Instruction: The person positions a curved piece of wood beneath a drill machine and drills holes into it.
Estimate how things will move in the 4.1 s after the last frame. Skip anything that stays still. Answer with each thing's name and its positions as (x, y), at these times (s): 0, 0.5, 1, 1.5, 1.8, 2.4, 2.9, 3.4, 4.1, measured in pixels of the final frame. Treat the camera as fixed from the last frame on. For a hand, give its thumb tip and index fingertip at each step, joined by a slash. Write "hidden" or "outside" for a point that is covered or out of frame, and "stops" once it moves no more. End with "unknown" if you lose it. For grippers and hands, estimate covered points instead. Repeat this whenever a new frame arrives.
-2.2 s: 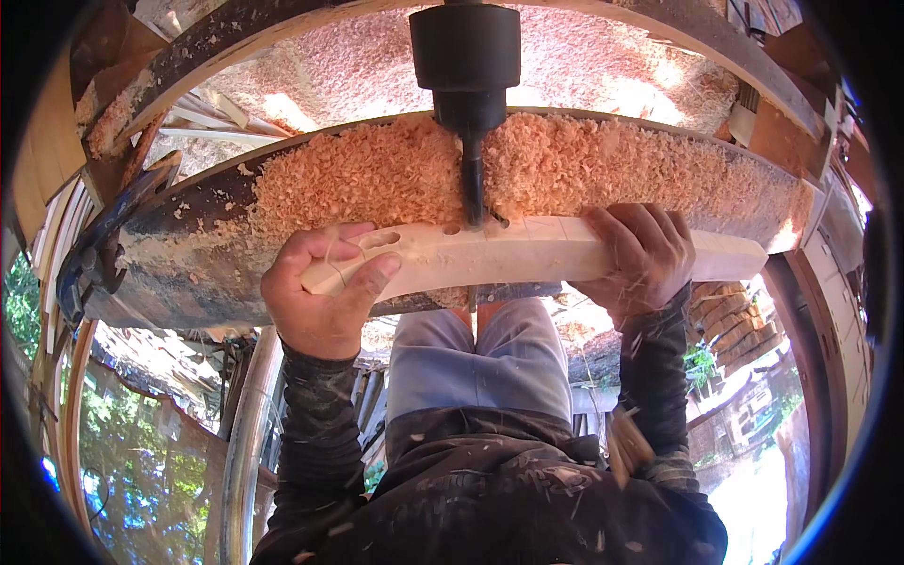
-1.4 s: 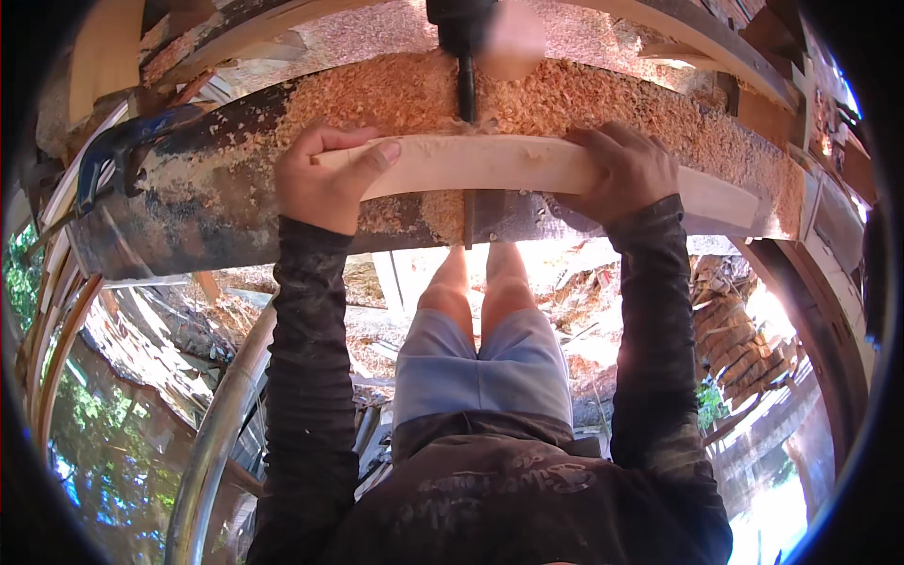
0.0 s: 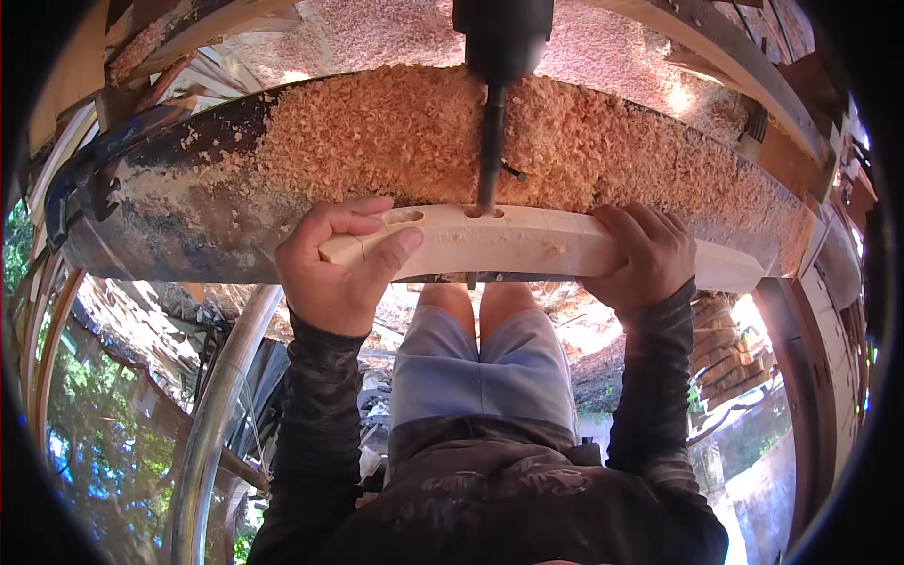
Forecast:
curved pale wooden piece: (537, 242) (533, 241) (531, 242) (529, 240) (530, 239) (529, 237) (530, 234) (531, 226) (537, 212)
left hand: (413, 234)/(377, 229) (410, 235)/(373, 226) (409, 235)/(374, 227) (411, 235)/(373, 227) (408, 235)/(374, 226) (409, 234)/(375, 225) (413, 229)/(377, 222) (415, 222)/(374, 214) (407, 188)/(369, 177)
right hand: (588, 246)/(608, 217) (593, 255)/(600, 215) (591, 253)/(601, 215) (589, 256)/(601, 215) (590, 253)/(601, 214) (597, 257)/(605, 209) (587, 247)/(607, 206) (588, 238)/(615, 200) (590, 226)/(611, 189)

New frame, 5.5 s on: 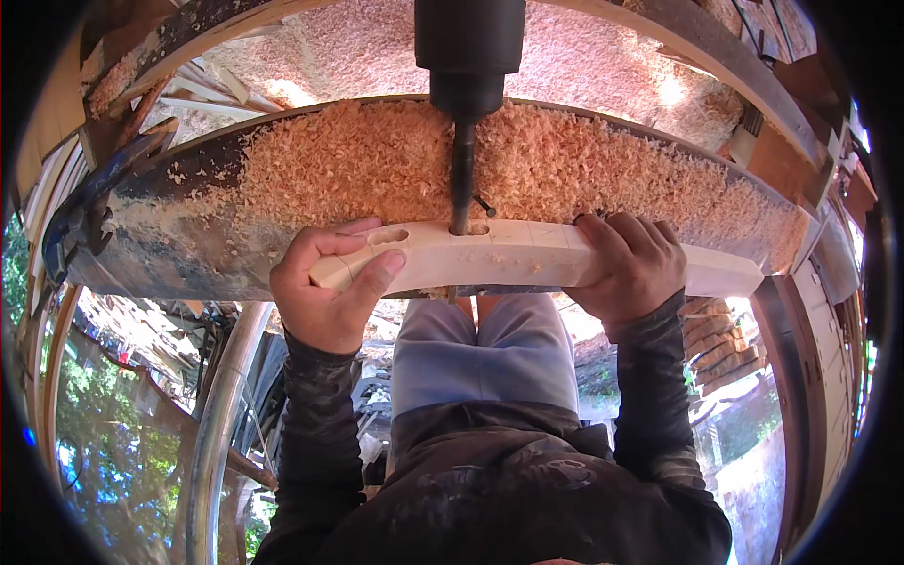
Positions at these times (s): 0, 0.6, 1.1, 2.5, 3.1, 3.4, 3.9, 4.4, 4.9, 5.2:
curved pale wooden piece: (528, 254) (530, 238) (524, 263) (533, 236) (517, 247) (522, 245) (523, 240) (524, 238) (517, 237) (514, 236)
left hand: (398, 257)/(364, 244) (395, 230)/(363, 217) (401, 263)/(366, 252) (405, 237)/(368, 222) (384, 255)/(347, 241) (391, 247)/(353, 235) (383, 246)/(348, 232) (393, 243)/(354, 230) (383, 232)/(345, 218) (375, 237)/(339, 227)
right hand: (574, 264)/(593, 224) (589, 258)/(599, 210) (575, 275)/(590, 232) (597, 251)/(608, 207) (566, 257)/(585, 214) (569, 252)/(591, 212) (571, 253)/(590, 211) (570, 246)/(594, 210) (563, 248)/(588, 212) (557, 244)/(584, 204)

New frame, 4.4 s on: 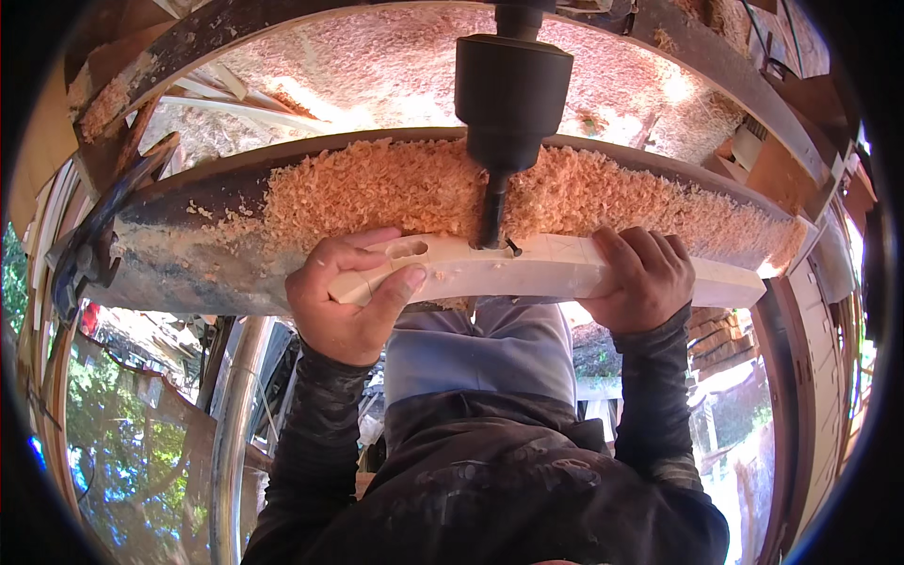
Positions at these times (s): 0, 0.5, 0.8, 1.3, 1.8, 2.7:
left hand: (422, 274)/(382, 260) (412, 263)/(373, 250) (403, 267)/(366, 257) (403, 267)/(365, 258) (424, 266)/(381, 256) (406, 271)/(363, 259)

